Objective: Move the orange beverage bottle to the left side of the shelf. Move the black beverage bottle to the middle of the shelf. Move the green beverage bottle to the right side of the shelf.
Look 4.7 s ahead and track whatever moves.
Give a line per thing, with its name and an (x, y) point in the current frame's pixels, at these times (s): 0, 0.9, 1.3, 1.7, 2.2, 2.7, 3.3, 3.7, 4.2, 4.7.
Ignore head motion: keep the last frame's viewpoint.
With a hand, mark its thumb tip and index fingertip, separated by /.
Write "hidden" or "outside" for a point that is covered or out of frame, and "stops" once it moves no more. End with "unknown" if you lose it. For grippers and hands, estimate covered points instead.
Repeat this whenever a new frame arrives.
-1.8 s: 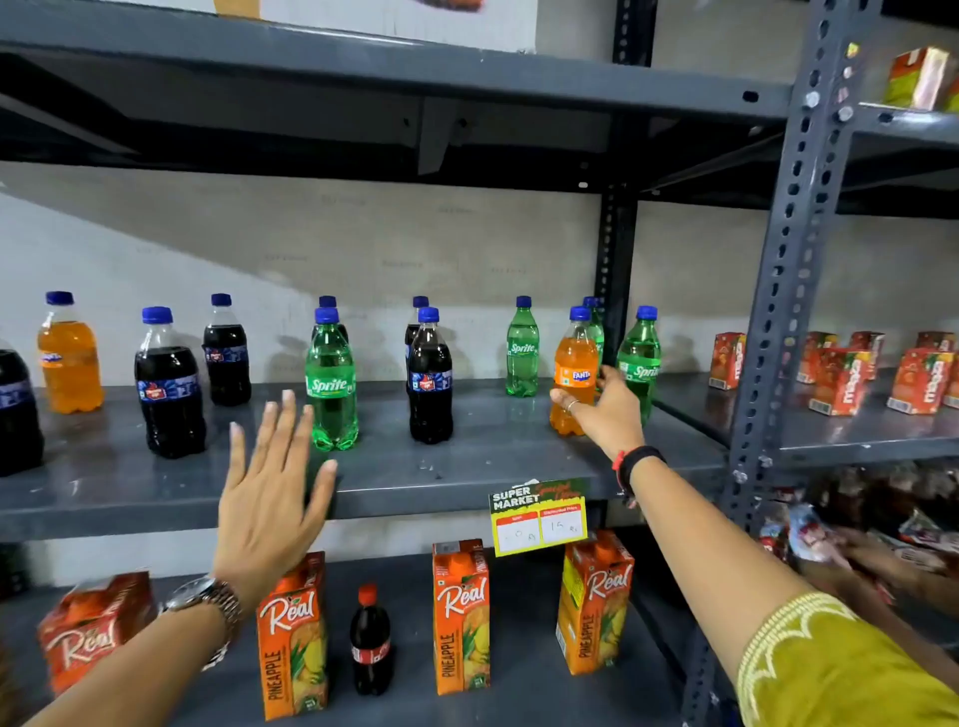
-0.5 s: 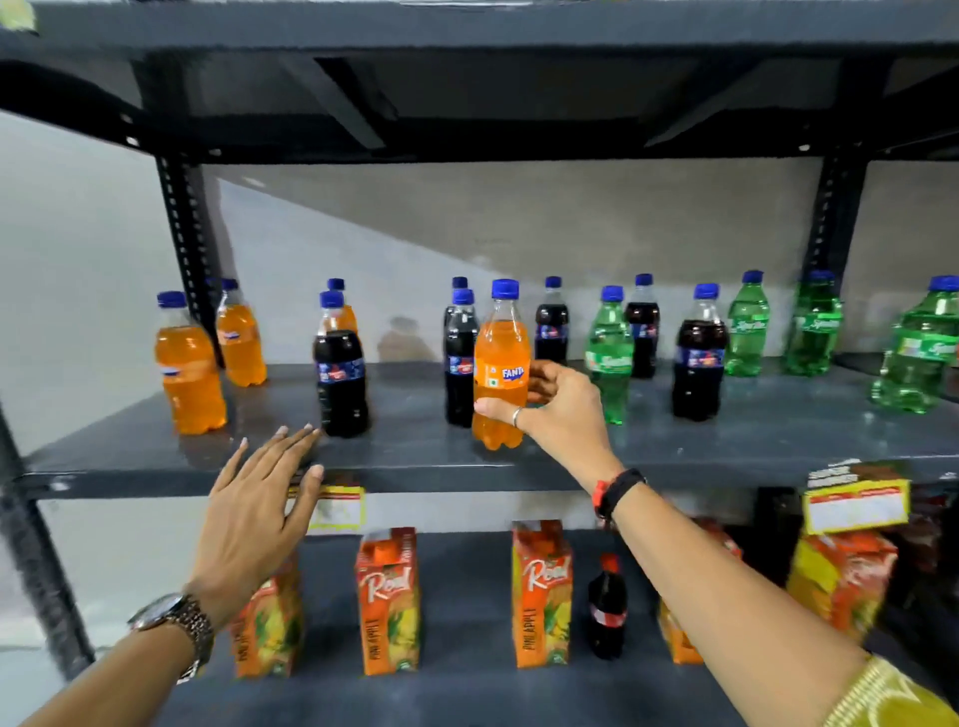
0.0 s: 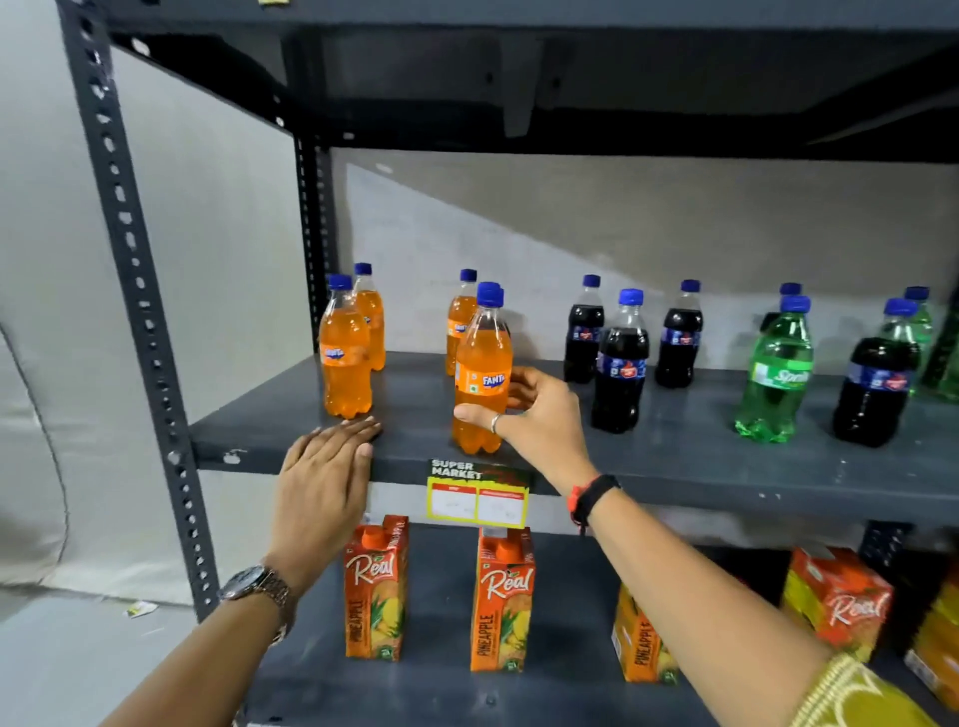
orange Fanta bottle: (482, 373) (434, 357) stops
black cola bottle: (492, 358) (492, 358) (492, 358) (534, 372) (706, 381) (715, 369) stops
green Sprite bottle: (778, 373) (778, 373) (778, 373) (778, 373) (778, 373) (778, 373) (789, 375) outside outside outside
left hand: (365, 442)/(375, 429) (366, 445)/(374, 428) (368, 445)/(379, 428) (380, 449)/(394, 430) (514, 450)/(519, 426) (538, 451)/(530, 435) (616, 477)/(614, 451) (823, 494)/(811, 472) (893, 478)/(865, 465) (925, 440)/(846, 403)
right hand: (457, 411)/(484, 376) (406, 401)/(440, 391) (469, 388)/(513, 364) (517, 416)/(550, 387) (674, 422)/(706, 403) (700, 406)/(727, 402) (756, 405)/(792, 390) outside outside outside

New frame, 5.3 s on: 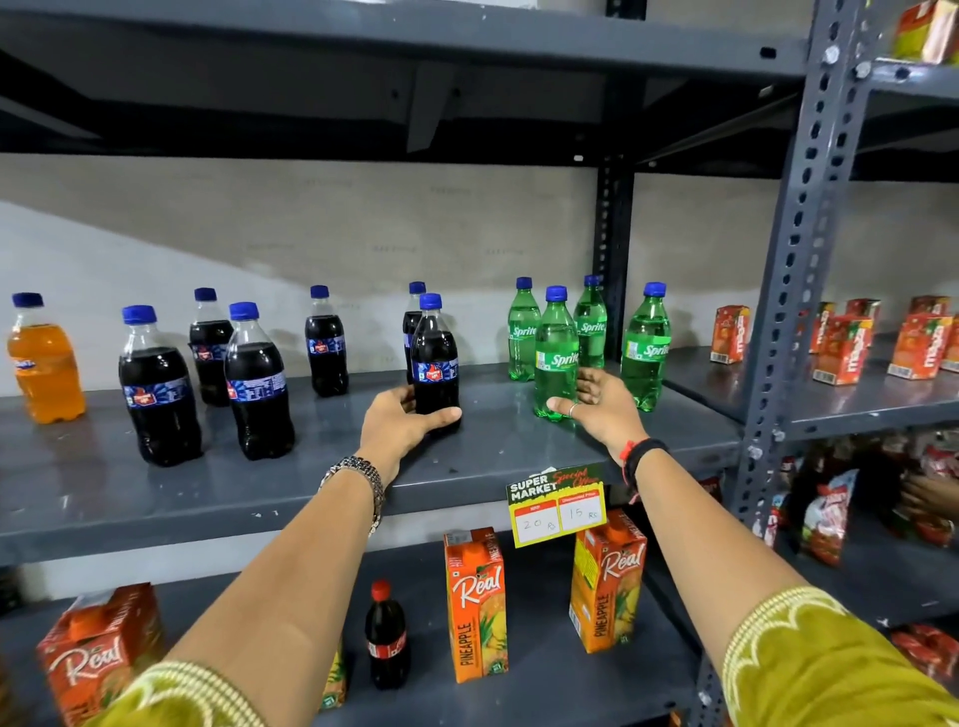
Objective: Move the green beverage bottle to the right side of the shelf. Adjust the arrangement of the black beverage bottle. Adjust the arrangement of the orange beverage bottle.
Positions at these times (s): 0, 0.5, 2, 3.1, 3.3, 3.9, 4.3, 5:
black cola bottle: (258, 385) (258, 385) (291, 380) (309, 376) stops
left hand: (460, 414)/(426, 392) (426, 426)/(397, 395) (160, 450)/(171, 418) (165, 450)/(169, 416) (166, 449)/(170, 417) (102, 412)/(121, 396) outside outside
right hand: (548, 407)/(576, 376) (542, 401)/(587, 360) (266, 428)/(304, 397) (279, 435)/(324, 408) (277, 435)/(323, 408) (326, 379)/(333, 372) (150, 396)/(154, 385) outside

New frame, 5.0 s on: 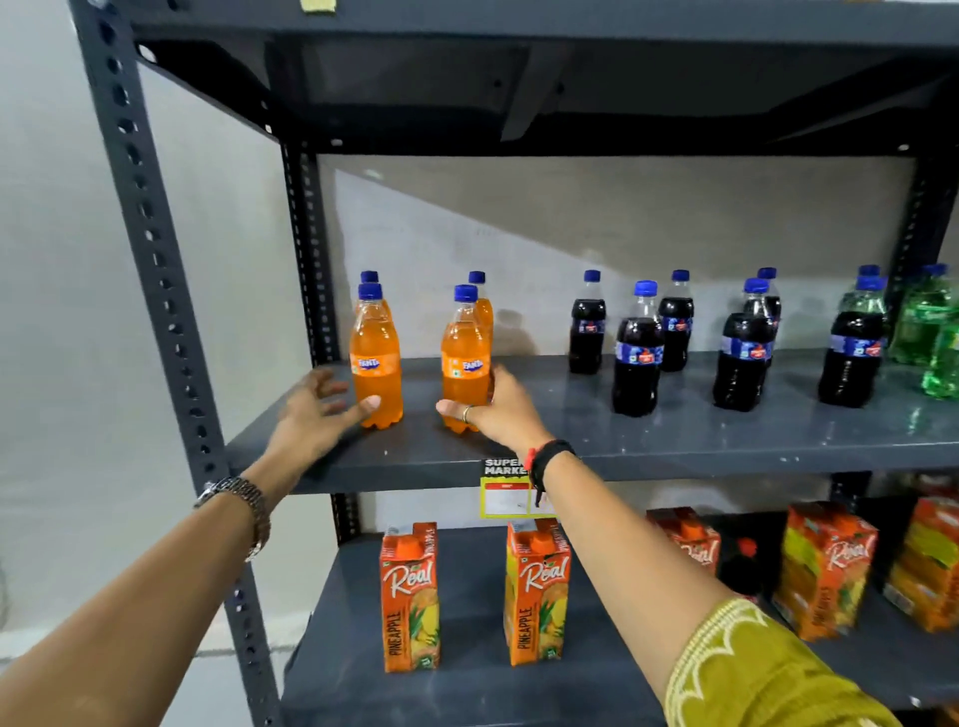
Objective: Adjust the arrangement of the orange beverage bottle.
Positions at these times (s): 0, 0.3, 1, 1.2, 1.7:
orange Fanta bottle: (466, 363) (470, 361) (491, 357) stops
left hand: (375, 402)/(340, 375) (394, 404)/(375, 383) (390, 402)/(370, 377) (379, 402)/(360, 377) (375, 401)/(352, 376)
right hand: (437, 402)/(467, 371) (440, 403)/(482, 380) (472, 409)/(503, 381) stops

